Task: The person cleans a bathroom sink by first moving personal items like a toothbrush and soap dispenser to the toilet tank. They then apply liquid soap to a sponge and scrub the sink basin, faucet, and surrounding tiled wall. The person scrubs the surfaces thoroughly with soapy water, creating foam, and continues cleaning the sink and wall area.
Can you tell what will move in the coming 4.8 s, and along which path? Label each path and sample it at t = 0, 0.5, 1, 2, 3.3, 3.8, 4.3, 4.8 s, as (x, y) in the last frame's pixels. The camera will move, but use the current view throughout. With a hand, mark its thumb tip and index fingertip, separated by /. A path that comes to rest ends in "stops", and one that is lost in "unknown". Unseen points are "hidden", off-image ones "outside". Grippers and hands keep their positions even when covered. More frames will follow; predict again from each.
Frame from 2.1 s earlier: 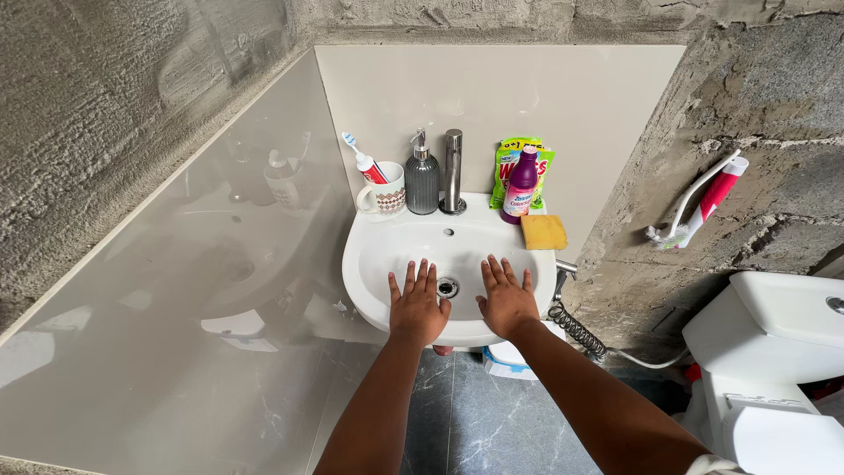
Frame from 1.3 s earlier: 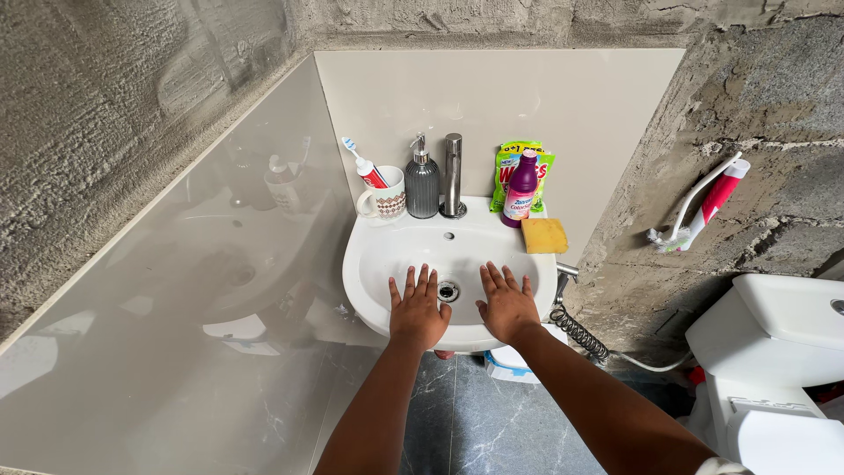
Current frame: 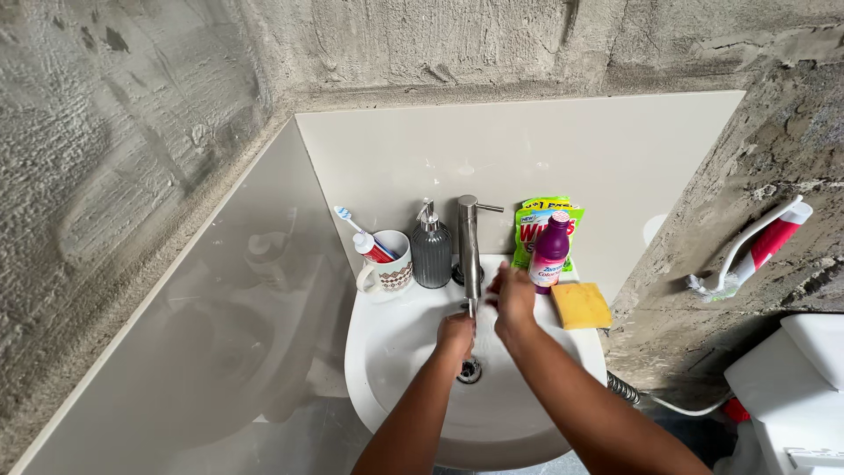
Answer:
yellow and green sponge: (580, 305) (580, 305) (532, 308) (473, 355) (483, 343) (486, 369) stops
left hand: (471, 316)/(476, 324) (473, 347)/(477, 343) (487, 327)/(496, 326) (471, 319)/(474, 325) (489, 312)/(484, 328) (482, 327)/(483, 329) (467, 333)/(471, 319) (359, 269)/(355, 272)
right hand: (504, 263)/(499, 274) (479, 322)/(480, 325) (530, 326)/(533, 299) (479, 307)/(471, 308) (478, 164)/(463, 181) (485, 214)/(498, 217) (441, 209)/(430, 183) (435, 234)/(426, 206)

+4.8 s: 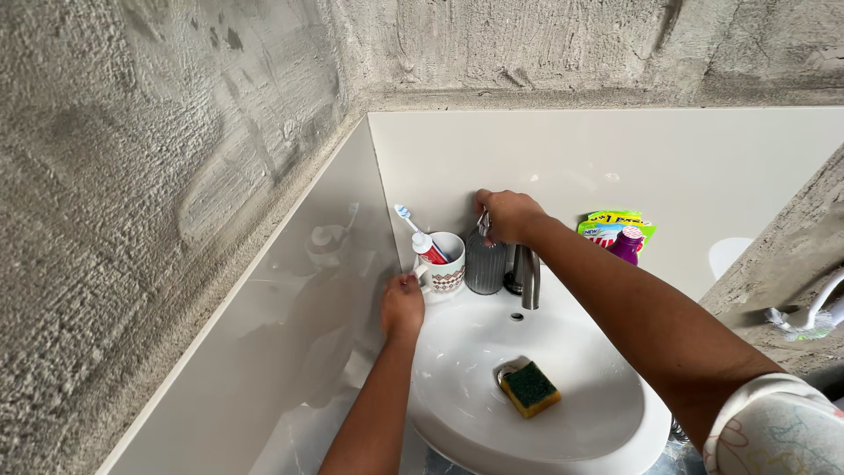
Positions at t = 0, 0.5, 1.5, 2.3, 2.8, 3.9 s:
patterned mug with toothbrush and toothpaste: (443, 264) (434, 264) (674, 383) outside outside outside
gray ribbed soap dispenser: (485, 259) (478, 272) outside outside outside outside
left hand: (412, 274)/(407, 277) (415, 257)/(415, 280) (601, 353)/(597, 369) outside outside outside
right hand: (491, 247)/(484, 218) (483, 263)/(477, 240) outside outside outside outside

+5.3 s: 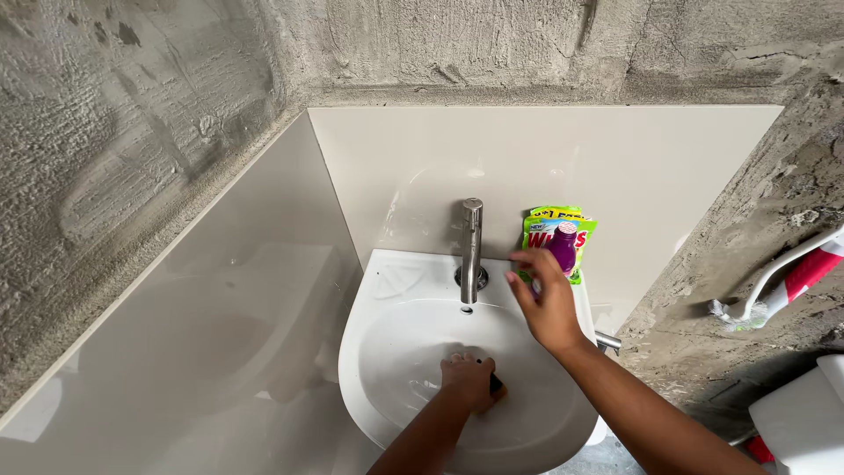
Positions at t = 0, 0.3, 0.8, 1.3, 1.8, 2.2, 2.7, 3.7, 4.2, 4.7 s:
yellow and green sponge: (494, 388) (496, 383) (473, 362) (466, 364) (463, 365) (452, 375) (463, 372) (486, 384) (499, 390) (494, 395)
green detergent pouch: (553, 234) (553, 234) (553, 234) (553, 234) (553, 234) (553, 234) (553, 234) (553, 234) (553, 234) (574, 241)
left hand: (499, 399)/(487, 369) (495, 390)/(489, 370) (475, 352)/(473, 343) (459, 343)/(467, 345) (455, 347)/(458, 352) (440, 353)/(447, 350) (444, 344)/(446, 341) (474, 329)/(475, 334) (510, 399)/(505, 370) (536, 355)/(535, 335)
right hand: (506, 274)/(517, 251) (466, 226)/(475, 205) (503, 236)/(502, 240) (490, 314)/(474, 309) (495, 319)/(477, 307) (428, 278)/(406, 276) (421, 302)/(402, 300) (482, 244)/(490, 231) (586, 254)/(588, 247) (588, 250)/(596, 252)

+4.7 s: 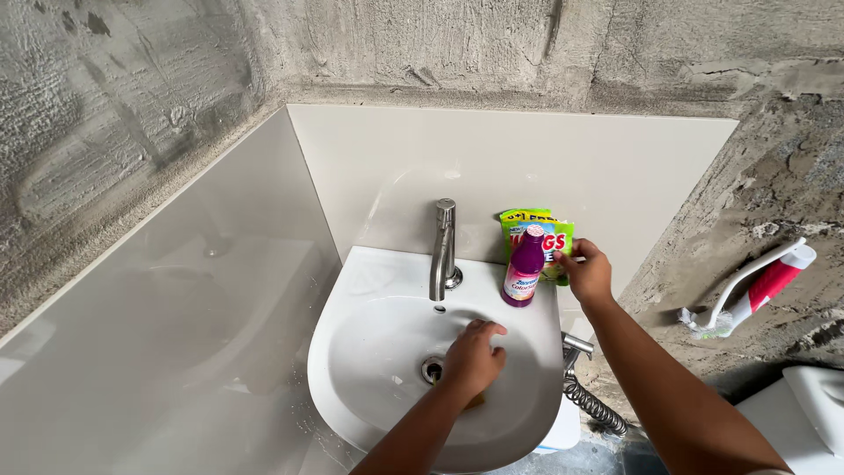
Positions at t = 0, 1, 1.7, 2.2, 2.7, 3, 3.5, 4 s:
green detergent pouch: (539, 243) (626, 279) (589, 244) (565, 258) (446, 196) (393, 210) (493, 399) (600, 299)
purple bleach bottle: (524, 268) (524, 268) (496, 301) (415, 360) (323, 410) (257, 434) (267, 406) (371, 388)
left hand: (499, 352)/(500, 333) (545, 268)/(523, 268) (520, 326)/(489, 304) (443, 386)/(413, 361) (343, 447)/(318, 411) (274, 472)/(250, 431) (277, 453)/(257, 412) (382, 439)/(363, 388)
right hand: (555, 253)/(563, 256) (648, 292)/(626, 288) (587, 264)/(592, 253) (569, 279)/(570, 259) (443, 215)/(459, 199) (391, 230)/(410, 211) (508, 414)/(513, 386) (608, 318)/(612, 297)

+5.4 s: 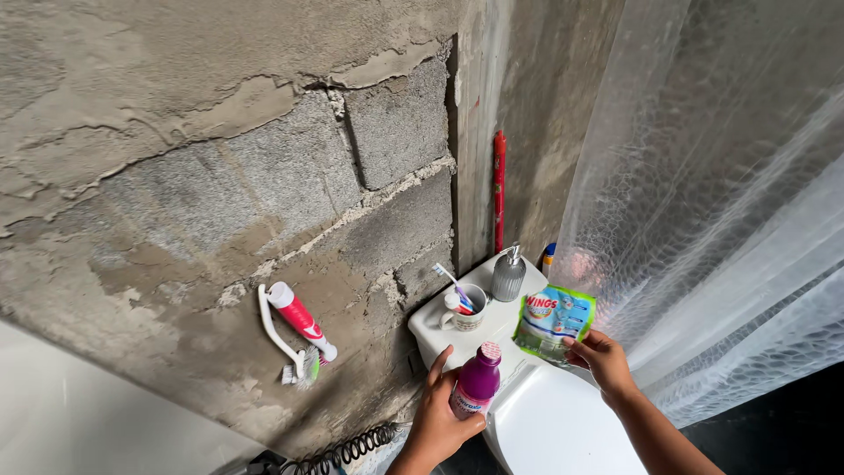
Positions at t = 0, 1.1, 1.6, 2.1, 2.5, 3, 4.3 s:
green detergent pouch: (554, 325) (553, 273) stops
purple bleach bottle: (476, 383) (437, 378) (240, 470) outside outside outside outside
left hand: (481, 417)/(468, 376) (451, 396)/(428, 362) outside/(230, 468) outside outside outside outside
right hand: (569, 339)/(566, 339) (511, 334)/(516, 322) outside/(222, 459) outside outside outside outside

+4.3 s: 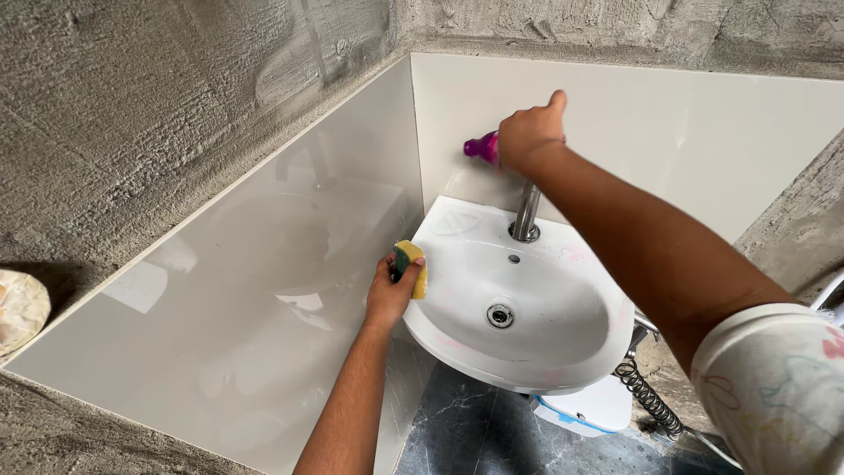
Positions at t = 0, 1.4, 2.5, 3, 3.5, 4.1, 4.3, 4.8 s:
yellow and green sponge: (410, 268) (518, 268) (623, 275) (608, 271) (634, 278) outside outside (646, 263)
purple bleach bottle: (496, 148) (536, 231) (595, 279) outside outside outside stops
left hand: (421, 260)/(391, 256) (498, 259)/(523, 274) (610, 286)/(590, 261) (596, 280)/(562, 260) (618, 290)/(581, 265) outside/(811, 341) (840, 381)/(791, 333) (560, 299)/(545, 274)
right hand: (504, 175)/(524, 151) (576, 258)/(582, 222) (641, 292)/(650, 261) outside outside outside outside/(800, 366) (620, 293)/(621, 274)

